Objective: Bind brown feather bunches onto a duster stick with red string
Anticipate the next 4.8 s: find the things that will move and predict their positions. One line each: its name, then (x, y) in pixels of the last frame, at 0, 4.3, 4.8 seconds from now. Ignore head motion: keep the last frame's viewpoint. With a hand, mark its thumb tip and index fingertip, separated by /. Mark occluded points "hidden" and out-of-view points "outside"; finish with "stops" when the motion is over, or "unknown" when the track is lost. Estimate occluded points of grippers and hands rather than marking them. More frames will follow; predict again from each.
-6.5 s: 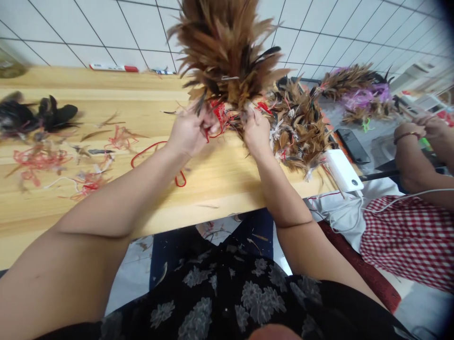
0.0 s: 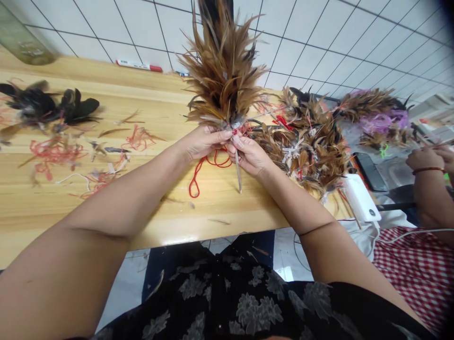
brown feather duster on a stick: (223, 76) (360, 49) (362, 47)
red string: (220, 154) (230, 130) (230, 130)
left hand: (238, 132)/(234, 139) (307, 105)/(307, 110) (308, 105)/(310, 109)

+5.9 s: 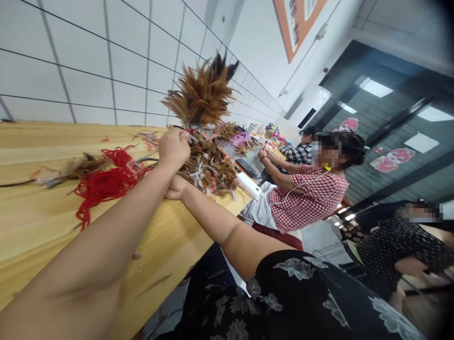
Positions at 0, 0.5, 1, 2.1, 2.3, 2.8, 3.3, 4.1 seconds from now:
brown feather duster on a stick: (201, 96) (188, 100) (176, 75) (134, 112) (117, 111) (110, 114) (131, 112) (201, 115)
red string: (108, 181) (108, 181) (143, 188) (110, 185) (109, 187) (127, 192) (136, 189) (132, 171)
left hand: (184, 135)/(186, 137) (179, 136)/(186, 137) (160, 118)/(171, 124) (153, 164)/(150, 173) (159, 163)/(152, 173) (154, 164)/(143, 172) (154, 159)/(145, 172) (148, 166)/(149, 169)
right hand: (149, 175)/(148, 173) (144, 176)/(148, 173) (142, 175)/(148, 175) (135, 160)/(146, 173) (136, 161)/(151, 172) (129, 165)/(144, 174) (135, 159)/(140, 169) (189, 138)/(188, 143)

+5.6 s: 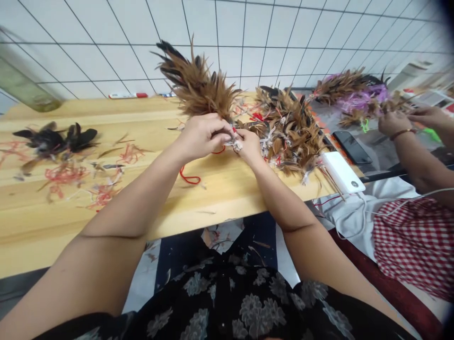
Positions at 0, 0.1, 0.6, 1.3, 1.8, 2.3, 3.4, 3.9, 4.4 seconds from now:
brown feather duster on a stick: (201, 93) (196, 98) (188, 104) (180, 94) (190, 82) (219, 67) (206, 106) (188, 145) (275, 47)
red string: (209, 151) (208, 151) (212, 147) (212, 147) (215, 144) (203, 138) (193, 170) (208, 123) (201, 137)
left hand: (227, 137)/(231, 137) (223, 134)/(225, 133) (217, 134)/(220, 133) (213, 128)/(219, 128) (220, 118)/(218, 104) (200, 118)/(196, 111) (221, 125)/(218, 132) (185, 115)/(185, 116) (179, 121)/(173, 125)
right hand: (232, 133)/(228, 138) (231, 140)/(226, 140) (232, 143)/(224, 140) (216, 138)/(220, 138) (234, 133)/(227, 132) (237, 115)/(243, 131) (244, 128)/(239, 126) (231, 140)/(221, 139) (264, 105)/(267, 118)

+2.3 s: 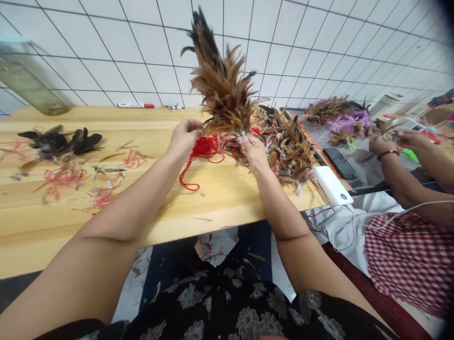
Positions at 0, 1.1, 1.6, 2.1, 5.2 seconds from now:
brown feather duster on a stick: (224, 90) (209, 120) (189, 154) (272, 78) (170, 82)
red string: (204, 148) (193, 178) (210, 135) (202, 148) (208, 150)
left hand: (203, 130)/(200, 124) (222, 138)/(219, 143) (189, 127)/(189, 128) (183, 132)/(176, 135) (207, 114)/(193, 136)
right hand: (237, 130)/(242, 143) (243, 141)/(238, 139) (230, 152)/(221, 150) (261, 123)/(264, 134) (212, 128)/(212, 129)

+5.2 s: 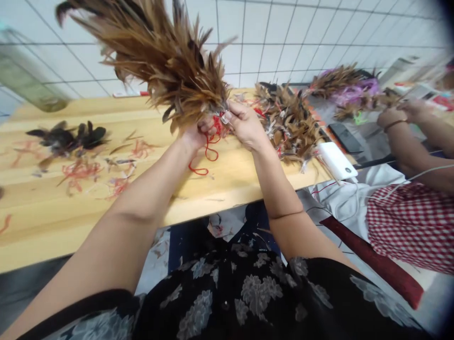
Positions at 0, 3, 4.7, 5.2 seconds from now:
brown feather duster on a stick: (170, 61) (194, 35) (203, 68) (213, 51)
red string: (213, 134) (208, 140) (211, 146) (196, 139)
left hand: (208, 95)/(197, 121) (234, 112)/(236, 103) (232, 121)/(225, 118) (237, 120)/(229, 121)
right hand: (216, 110)/(217, 111) (230, 98)/(225, 97) (227, 124)/(226, 127) (231, 121)/(228, 125)

